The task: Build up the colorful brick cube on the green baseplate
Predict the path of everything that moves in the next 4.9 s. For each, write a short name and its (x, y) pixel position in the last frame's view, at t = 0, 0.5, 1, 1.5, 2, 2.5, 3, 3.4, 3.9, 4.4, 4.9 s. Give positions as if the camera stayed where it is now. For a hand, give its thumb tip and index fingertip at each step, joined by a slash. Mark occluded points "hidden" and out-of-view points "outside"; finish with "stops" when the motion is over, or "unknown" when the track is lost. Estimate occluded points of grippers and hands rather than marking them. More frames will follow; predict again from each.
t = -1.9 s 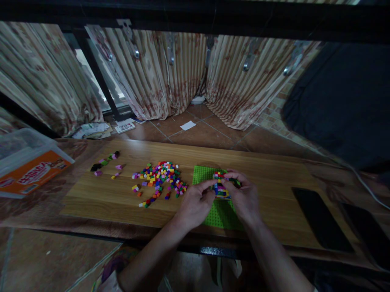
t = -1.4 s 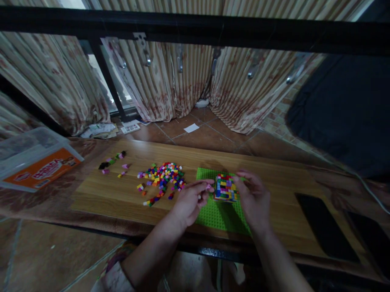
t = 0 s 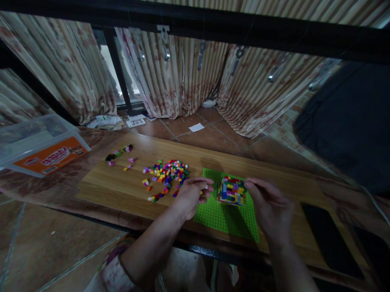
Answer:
small pink brick: (246, 182) (241, 181) (225, 184) (225, 186) hidden hidden hidden hidden hidden hidden hidden
small white brick: hidden hidden hidden hidden hidden (207, 184) (210, 185) (214, 187) (239, 186) (265, 188) (254, 190)
small yellow brick: (201, 192) hidden hidden hidden (207, 198) (200, 195) (207, 194) (213, 193) (223, 193) (222, 192) (221, 188)
left hand: (210, 186)/(213, 183) (217, 187)/(223, 188) (220, 187)/(227, 187) (221, 190)/(231, 188) (215, 185)/(221, 185) (198, 174)/(210, 179) (202, 183)/(207, 187) (215, 190)/(214, 197) (223, 194)/(218, 196) (224, 191)/(221, 195) (222, 188)/(224, 194)
right hand: (248, 185)/(247, 182) (242, 186)/(238, 181) (228, 185)/(225, 182) (228, 184)/(228, 181) (235, 182)/(234, 177) (208, 198)/(202, 192) (200, 199)/(196, 197) (218, 188)/(213, 187) (242, 189)/(238, 187) (263, 189)/(264, 185) (257, 189)/(253, 188)

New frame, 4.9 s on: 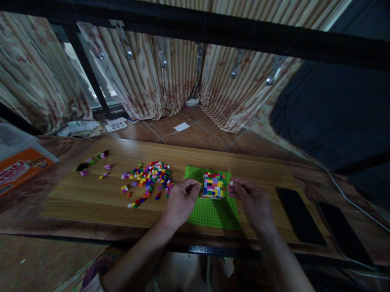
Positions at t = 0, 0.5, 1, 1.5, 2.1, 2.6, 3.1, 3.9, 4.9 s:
small yellow brick: (200, 185) (204, 183) (208, 185) (209, 183) (209, 183) (209, 185) (205, 181) hidden hidden
left hand: (200, 186)/(204, 190) (206, 185)/(207, 187) (208, 185)/(207, 192) (210, 182)/(206, 183) (210, 181)/(205, 183) (209, 183)/(205, 185) (208, 182)/(207, 185) (223, 187)/(221, 186) (219, 191)/(220, 188)
right hand: (232, 182)/(231, 181) (227, 186)/(225, 186) (225, 186)/(224, 187) (225, 186)/(224, 187) (223, 184)/(225, 186) (223, 185)/(224, 186) (228, 182)/(227, 184) (228, 178)/(224, 182) (224, 182)/(225, 180)

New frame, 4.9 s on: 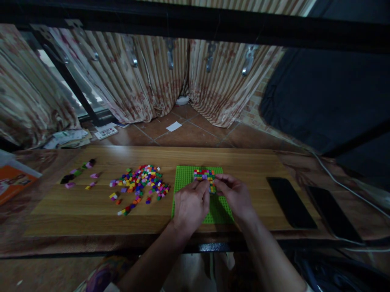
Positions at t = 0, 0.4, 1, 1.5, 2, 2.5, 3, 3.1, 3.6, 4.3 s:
small white brick: hidden hidden hidden hidden (181, 189) (215, 174) (208, 181) (208, 181) hidden hidden
left hand: (208, 189)/(210, 186) (208, 189)/(211, 187) (205, 185)/(209, 183) (181, 169)/(191, 172) (172, 167)/(192, 168) (190, 177)/(193, 178) (205, 193)/(211, 183) (206, 194)/(211, 183) stops
right hand: (212, 179)/(214, 177) (210, 178)/(213, 176) (213, 178)/(214, 180) (213, 178)/(215, 180) (186, 194)/(181, 188) (216, 176)/(214, 175) (208, 183)/(209, 181) (208, 182)/(209, 180) (208, 179)/(212, 175) (207, 178)/(212, 177)

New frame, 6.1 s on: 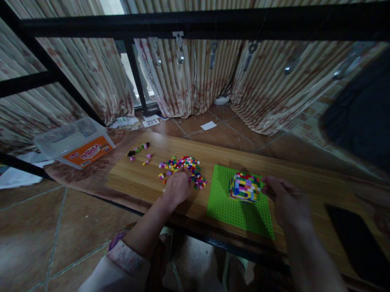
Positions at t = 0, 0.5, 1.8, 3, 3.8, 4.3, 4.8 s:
small teal brick: hidden (222, 181) (238, 179) hidden hidden hidden hidden
left hand: (189, 181)/(191, 180) (218, 183)/(221, 183) (237, 184)/(240, 183) (241, 185)/(245, 187) (245, 185)/(250, 183) (245, 186)/(250, 177) (209, 171)/(212, 168)
right hand: (267, 178)/(265, 181) (240, 186)/(237, 178) (261, 183)/(258, 181) (252, 183)/(260, 184) (267, 179)/(265, 181) (248, 180)/(254, 175) (247, 181)/(253, 175)

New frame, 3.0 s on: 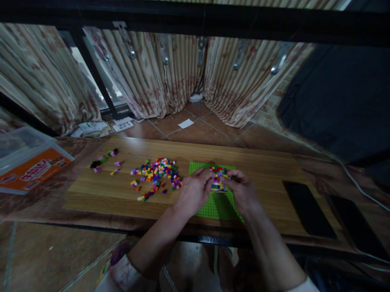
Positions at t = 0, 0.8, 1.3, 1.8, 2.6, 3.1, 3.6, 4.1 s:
left hand: (212, 179)/(216, 181) (217, 179)/(221, 176) (217, 180)/(220, 170) (182, 171)/(186, 167) (179, 188)/(177, 178) (174, 185)/(178, 181) (166, 180)/(171, 179) (166, 181)/(170, 179)
right hand: (221, 176)/(228, 175) (233, 170)/(232, 172) (219, 174)/(224, 167) (217, 175)/(224, 167) (230, 170)/(234, 170) stops

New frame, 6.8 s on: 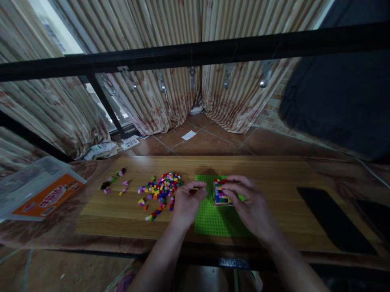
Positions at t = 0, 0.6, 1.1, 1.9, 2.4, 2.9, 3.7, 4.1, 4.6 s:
small magenta brick: (220, 191) (220, 189) (222, 191) (234, 182) hidden hidden hidden hidden hidden
left hand: (207, 189)/(207, 186) (209, 195)/(213, 191) (208, 193)/(216, 193) (215, 191)/(220, 182) (218, 191)/(222, 180) (215, 191)/(221, 181) (221, 189)/(217, 189) stops
right hand: (226, 190)/(221, 188) (222, 189)/(221, 190) (224, 191)/(223, 192) (235, 181)/(232, 181) (227, 184)/(229, 176) (221, 187)/(227, 176) (224, 187)/(224, 179) (222, 190)/(219, 188) (221, 190)/(218, 190)

